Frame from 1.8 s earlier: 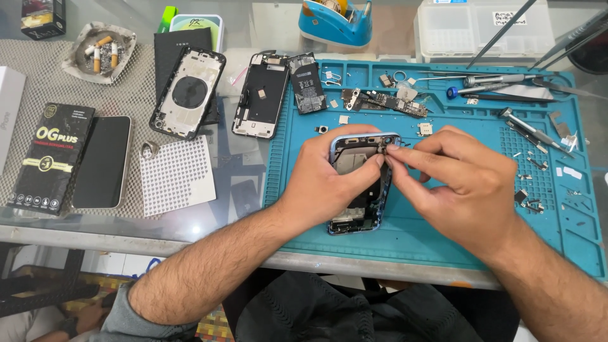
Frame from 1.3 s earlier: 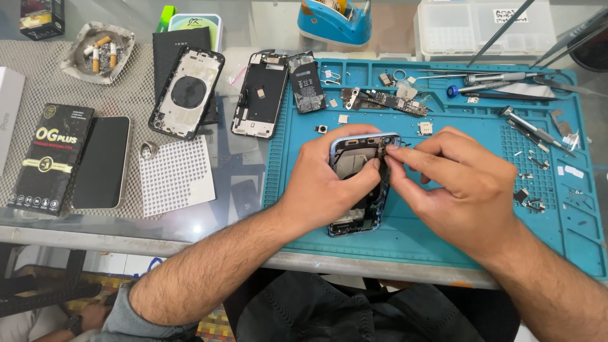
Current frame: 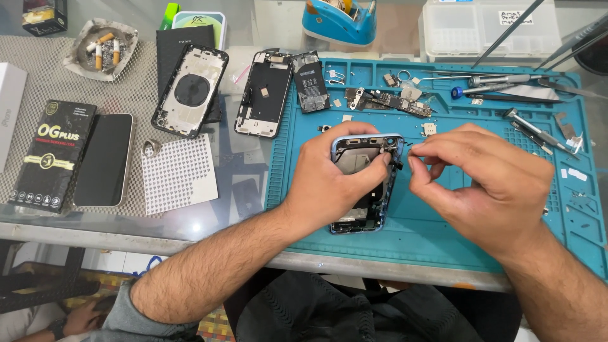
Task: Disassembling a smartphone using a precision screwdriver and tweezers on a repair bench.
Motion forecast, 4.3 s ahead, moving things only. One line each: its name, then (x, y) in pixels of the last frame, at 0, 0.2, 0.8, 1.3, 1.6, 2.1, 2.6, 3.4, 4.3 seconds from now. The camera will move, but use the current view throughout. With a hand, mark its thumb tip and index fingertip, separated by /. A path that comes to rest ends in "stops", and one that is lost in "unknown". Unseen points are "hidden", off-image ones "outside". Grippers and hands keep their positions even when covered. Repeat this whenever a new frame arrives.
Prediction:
light blue phone housing: (364, 185) (363, 185) (364, 185) (364, 182) (366, 183) (375, 185) (380, 195) (405, 194) (406, 196)
left hand: (387, 158)/(380, 142) (387, 161)/(379, 146) (387, 161)/(380, 144) (357, 135)/(393, 123) (350, 118)/(398, 119) (361, 142)/(396, 122) (371, 163)/(395, 138) (384, 192)/(414, 149) (385, 207)/(414, 156)
right hand: (410, 148)/(416, 151) (406, 152)/(413, 152) (401, 156)/(408, 154) (419, 153)/(420, 139) (423, 150)/(425, 139) (421, 151)/(434, 135) (424, 152)/(428, 141) (417, 148)/(418, 145) (411, 159)/(418, 171)

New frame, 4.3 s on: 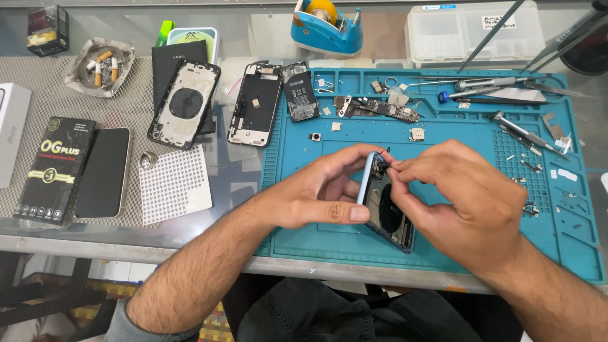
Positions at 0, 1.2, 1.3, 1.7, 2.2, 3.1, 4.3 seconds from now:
right hand: (391, 166)/(398, 178) (392, 165)/(405, 182) (391, 165)/(404, 182) (387, 170)/(399, 183) (390, 172)/(391, 179) (384, 170)/(387, 165) (393, 167)/(394, 161)

